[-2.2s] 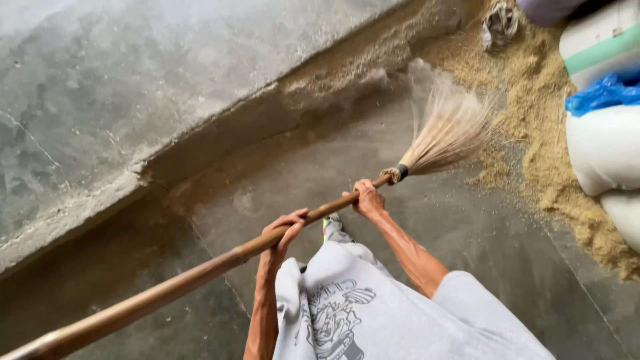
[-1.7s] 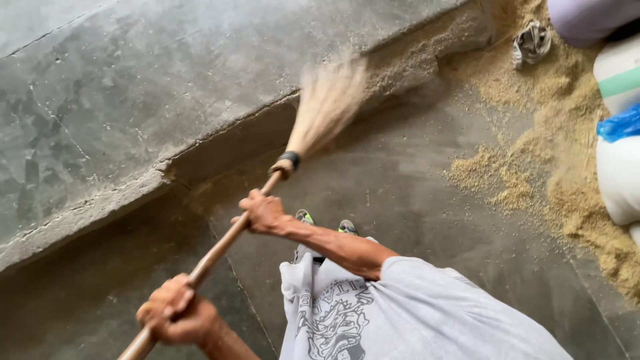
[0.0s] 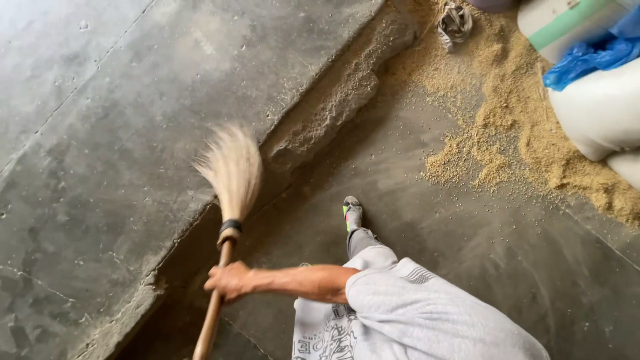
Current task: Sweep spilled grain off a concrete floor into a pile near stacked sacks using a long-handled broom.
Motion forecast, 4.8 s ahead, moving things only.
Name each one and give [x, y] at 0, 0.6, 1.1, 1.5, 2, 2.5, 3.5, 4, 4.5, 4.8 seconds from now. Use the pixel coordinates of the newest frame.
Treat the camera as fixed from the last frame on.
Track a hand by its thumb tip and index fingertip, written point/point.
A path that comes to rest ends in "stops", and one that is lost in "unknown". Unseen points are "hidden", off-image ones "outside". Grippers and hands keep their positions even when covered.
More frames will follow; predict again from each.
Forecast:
long-handled straw broom: [224, 260] [379, 118] [296, 104] [330, 114] [351, 82] [321, 107] [399, 82] [266, 288] [301, 301] [381, 219]
right hand: [228, 299]/[216, 291] [368, 125]/[375, 120] [271, 133]/[276, 128] [338, 128]/[338, 118] [320, 111]/[329, 103] [313, 134]/[306, 133] [383, 96]/[381, 94] [268, 350]/[258, 339] [308, 336]/[299, 333] [376, 222]/[370, 216]

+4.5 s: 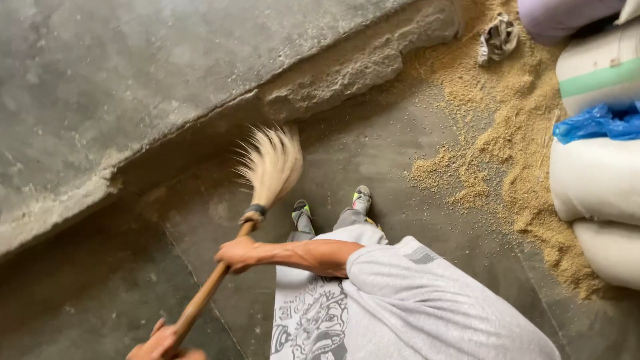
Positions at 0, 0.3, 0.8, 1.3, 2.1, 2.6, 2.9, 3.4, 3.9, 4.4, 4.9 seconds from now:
long-handled straw broom: [240, 238] [345, 190] [421, 158] [430, 122] [453, 61] [423, 81] [449, 77] [519, 75] [439, 123] [429, 157] [474, 203]
right hand: [235, 271]/[227, 265] [341, 194]/[337, 187] [421, 150]/[425, 149] [386, 140]/[393, 137] [441, 74]/[449, 75] [414, 93]/[411, 84] [418, 105]/[417, 97] [491, 81]/[497, 82] [468, 122]/[466, 111] [421, 163]/[418, 161] [458, 196]/[461, 196]

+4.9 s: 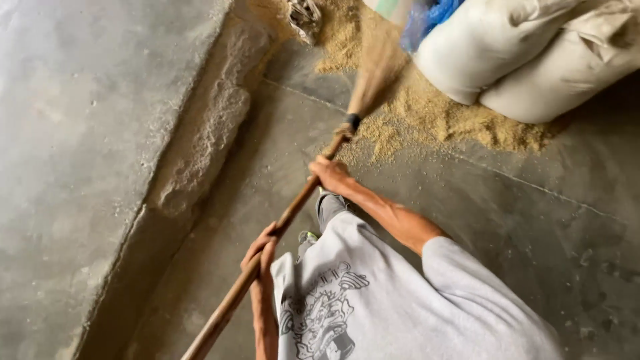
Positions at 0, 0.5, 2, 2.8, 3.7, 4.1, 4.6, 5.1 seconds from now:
long-handled straw broom: [314, 180] [258, 293] [312, 223] [297, 71] [382, 117] [283, 241] [236, 191] [275, 121]
left hand: [270, 244]/[272, 238] outside [335, 298]/[334, 292] [274, 55]/[277, 54] [362, 122]/[389, 91] [273, 253]/[298, 255] [252, 193]/[254, 195] [288, 134]/[290, 128]
right hand: [312, 178]/[315, 176] [270, 330]/[264, 326] [309, 251]/[307, 241] [309, 81]/[309, 74] [414, 117]/[419, 120] [278, 237]/[280, 241] [211, 201]/[215, 199] [234, 133]/[237, 128]

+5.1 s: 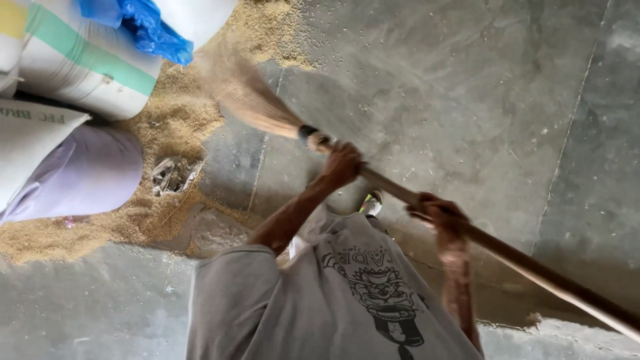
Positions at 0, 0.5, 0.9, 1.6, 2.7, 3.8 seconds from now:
long-handled straw broom: [375, 178] [407, 172] [316, 148] [426, 114] outside outside
left hand: [365, 167]/[356, 165] [403, 173]/[401, 164] [309, 146]/[308, 140] [436, 120]/[431, 114] outside/[458, 4] outside
right hand: [434, 210]/[425, 208] [429, 184]/[428, 182] [322, 154]/[319, 151] [466, 127]/[461, 125] outside outside

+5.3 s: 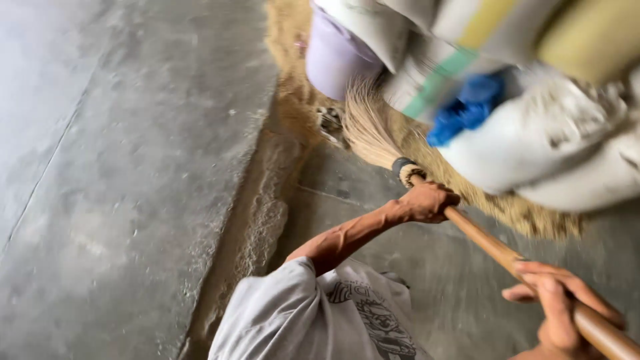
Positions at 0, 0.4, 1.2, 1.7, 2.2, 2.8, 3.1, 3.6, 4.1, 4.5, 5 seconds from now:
long-handled straw broom: [440, 203] [320, 165] [119, 77] outside outside outside outside outside outside outside outside
left hand: [447, 218]/[448, 210] [350, 166]/[341, 162] [149, 64]/[149, 75] outside/[48, 1] outside outside outside outside outside outside outside
right hand: [548, 283]/[530, 276] [409, 210]/[402, 196] [154, 47]/[161, 53] outside outside outside outside outside outside outside outside

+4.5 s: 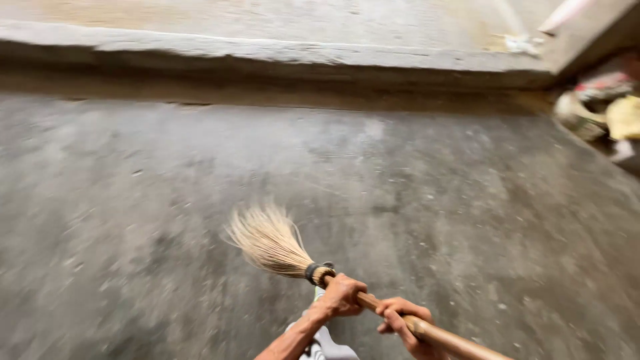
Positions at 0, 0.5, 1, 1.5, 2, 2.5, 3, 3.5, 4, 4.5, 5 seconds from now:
long-handled straw broom: [345, 290] [412, 171] [475, 85] [489, 27] outside outside outside outside outside outside outside
left hand: [363, 304]/[362, 297] [409, 190]/[409, 184] [473, 102]/[467, 100] [497, 39]/[488, 40] [516, 5]/[512, 5] outside outside outside outside outside outside
right hand: [391, 314]/[387, 317] [436, 172]/[432, 178] [499, 77]/[497, 83] [519, 25]/[516, 30] outside outside outside outside outside outside outside

